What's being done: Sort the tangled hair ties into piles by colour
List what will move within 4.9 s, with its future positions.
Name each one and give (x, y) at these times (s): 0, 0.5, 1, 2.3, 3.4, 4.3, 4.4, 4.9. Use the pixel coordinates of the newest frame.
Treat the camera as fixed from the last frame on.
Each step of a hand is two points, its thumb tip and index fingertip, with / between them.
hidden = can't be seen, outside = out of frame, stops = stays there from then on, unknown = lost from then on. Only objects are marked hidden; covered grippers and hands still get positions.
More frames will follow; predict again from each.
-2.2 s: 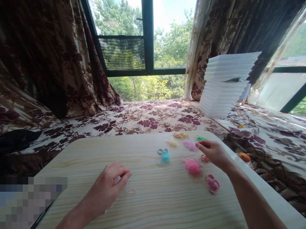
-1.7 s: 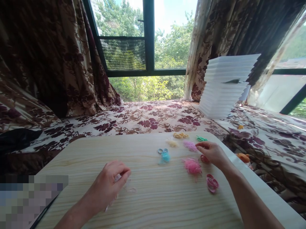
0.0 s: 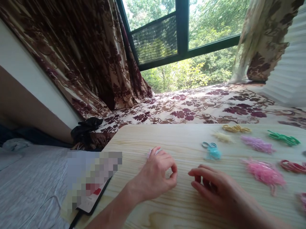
small translucent pink hair tie: (180, 179) (183, 180) (188, 180) (192, 176) (266, 161) hidden hidden hidden
left hand: (173, 171)/(175, 175) (179, 175)/(180, 178) (181, 177)/(184, 179) (188, 178)/(191, 189) (176, 164)/(175, 173) (163, 156)/(165, 161) (163, 156)/(165, 161) (167, 170)/(168, 172)
right hand: (194, 180)/(188, 179) (194, 182)/(187, 177) (195, 178)/(189, 181) (198, 176)/(190, 176) (270, 158)/(267, 166) (232, 158)/(241, 169) (216, 167)/(224, 180) (201, 176)/(210, 191)

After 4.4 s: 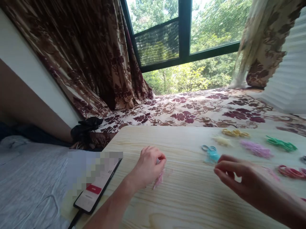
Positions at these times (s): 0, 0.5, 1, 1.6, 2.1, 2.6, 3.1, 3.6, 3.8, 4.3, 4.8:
small translucent lilac hair tie: (169, 172) (169, 172) (173, 171) (177, 170) (179, 170) (179, 169) (180, 170) (181, 170) (181, 170) (186, 176) (193, 176)
left hand: (164, 158)/(166, 163) (168, 172)/(168, 174) (167, 168)/(167, 174) (173, 169)/(175, 173) (174, 169)/(177, 172) (174, 168)/(178, 172) (174, 169)/(179, 172) (175, 169)/(179, 173) (175, 170)/(180, 171) (183, 179)/(186, 172) (183, 176)/(185, 172)
right hand: (216, 170)/(224, 183) (201, 178)/(210, 194) (202, 179)/(211, 195) (201, 179)/(209, 194) (202, 178)/(210, 194) (202, 179)/(210, 193) (201, 178)/(210, 194) (201, 178)/(210, 194) (201, 179)/(210, 194) (194, 179)/(189, 177) (195, 176)/(193, 183)

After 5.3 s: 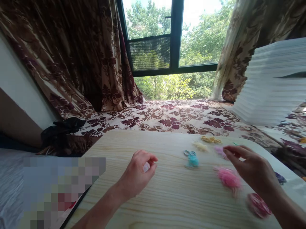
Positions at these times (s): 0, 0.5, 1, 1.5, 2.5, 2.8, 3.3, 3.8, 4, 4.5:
left hand: (153, 164)/(157, 163) (147, 156)/(150, 156) (144, 157)/(148, 157) (145, 161)/(149, 162) (147, 160)/(150, 160) (146, 160)/(148, 165) (149, 160)/(153, 164) (164, 178)/(168, 182) (165, 180)/(170, 184) (168, 182)/(171, 181)
right hand: (225, 150)/(222, 149) (233, 150)/(230, 150) (180, 177)/(175, 178) (179, 178)/(177, 187) (179, 178)/(179, 189) (179, 178)/(178, 187) (179, 178)/(179, 187) (177, 180)/(173, 179) (176, 181)/(172, 179) (177, 179)/(174, 186)

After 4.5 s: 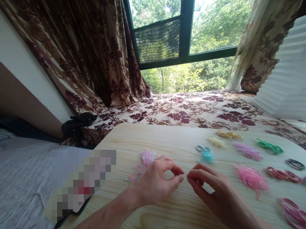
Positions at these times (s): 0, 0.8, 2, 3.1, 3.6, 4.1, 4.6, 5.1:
small translucent pale hair tie: (186, 176) (212, 155) hidden hidden hidden hidden hidden hidden
small translucent pale hair tie: hidden hidden hidden hidden (176, 169) (182, 173) (185, 174) (190, 171)
left hand: (181, 178)/(184, 177) (162, 151)/(162, 157) (147, 153)/(154, 153) (149, 153)/(152, 156) (174, 167)/(175, 171) (179, 172)/(181, 176) (182, 177)/(184, 175) (177, 168)/(178, 174)
right hand: (191, 176)/(187, 182) (216, 155)/(213, 156) (194, 173)/(191, 179) (194, 174)/(191, 178) (191, 173)/(187, 171) (190, 176)/(185, 174) (190, 176)/(186, 179) (194, 173)/(191, 176)

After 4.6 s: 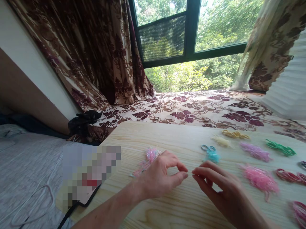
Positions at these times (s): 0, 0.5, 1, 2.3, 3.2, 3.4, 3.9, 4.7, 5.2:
small translucent pale hair tie: (190, 172) (195, 170) (217, 156) hidden hidden hidden hidden hidden hidden
left hand: (187, 175)/(189, 174) (182, 167)/(183, 172) (170, 153)/(171, 159) (153, 147)/(159, 147) (152, 150)/(155, 152) (153, 148)/(154, 151) (159, 150)/(161, 149) (158, 149)/(159, 153) (174, 161)/(177, 164)
right hand: (196, 175)/(192, 178) (200, 172)/(196, 175) (220, 156)/(218, 158) (199, 174)/(198, 181) (200, 173)/(198, 181) (199, 173)/(197, 179) (200, 173)/(197, 178) (199, 173)/(196, 178) (198, 172)/(193, 175)

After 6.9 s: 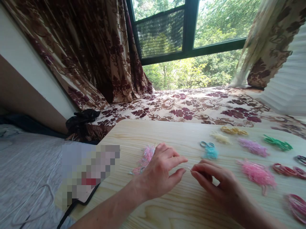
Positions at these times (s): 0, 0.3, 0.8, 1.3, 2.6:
small translucent pink hair tie: (190, 170) (189, 169) (185, 166) (191, 169) (264, 160)
left hand: (184, 168)/(189, 162) (184, 167)/(185, 172) (182, 164)/(183, 170) (186, 168)/(185, 175) (175, 158)/(176, 165)
right hand: (193, 171)/(191, 178) (194, 169)/(192, 175) (192, 174)/(188, 169) (196, 169)/(193, 174) (265, 157)/(273, 172)

